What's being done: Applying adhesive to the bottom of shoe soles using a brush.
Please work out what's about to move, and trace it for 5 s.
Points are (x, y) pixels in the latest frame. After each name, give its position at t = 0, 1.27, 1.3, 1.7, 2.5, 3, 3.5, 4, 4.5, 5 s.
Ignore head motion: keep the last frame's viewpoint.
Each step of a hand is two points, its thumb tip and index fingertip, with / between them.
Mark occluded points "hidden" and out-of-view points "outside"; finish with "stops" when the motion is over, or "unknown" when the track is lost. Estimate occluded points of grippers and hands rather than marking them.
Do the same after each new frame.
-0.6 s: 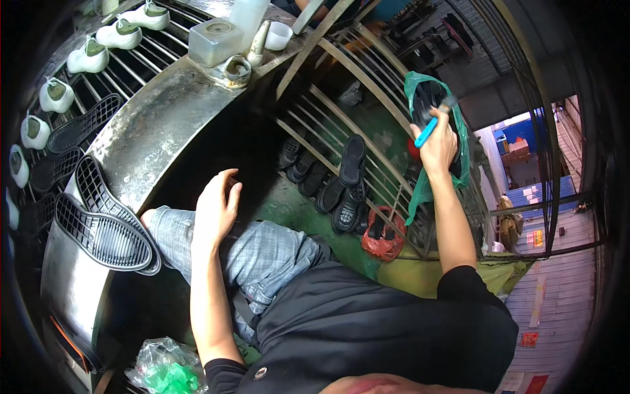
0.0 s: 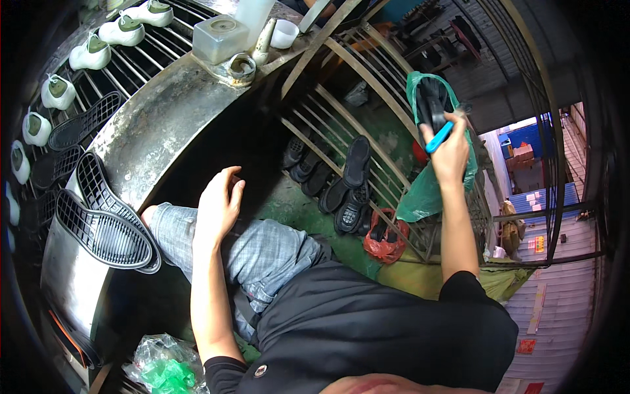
blue-handled brush: (445, 131) (462, 147) (463, 143) (446, 114) (493, 98) (553, 175) (200, 146) (132, 251) (169, 174) (128, 166)
black rubber shoe sole: (431, 106) (438, 117) (437, 115) (428, 97) (454, 95) (453, 103) (118, 124) (111, 193) (112, 201) (115, 199)
black rubber shoe sole: hidden hidden hidden hidden hidden hidden (89, 146) (91, 225) (92, 232) (92, 232)
left hand: (242, 182)/(238, 169) (244, 183)/(239, 169) (245, 182)/(240, 168) (243, 182)/(237, 169) (243, 183)/(239, 170) (250, 176)/(244, 164) (247, 175)/(240, 167) (245, 179)/(239, 168) (280, 282)/(275, 252) (288, 318)/(280, 280)
right hand: (428, 125)/(450, 115) (448, 155)/(458, 130) (451, 152)/(460, 128) (437, 116)/(452, 100) (483, 104)/(497, 99) (520, 150)/(533, 134) (161, 154)/(170, 131) (142, 274)/(103, 250) (149, 201)/(147, 178) (117, 182)/(117, 166)

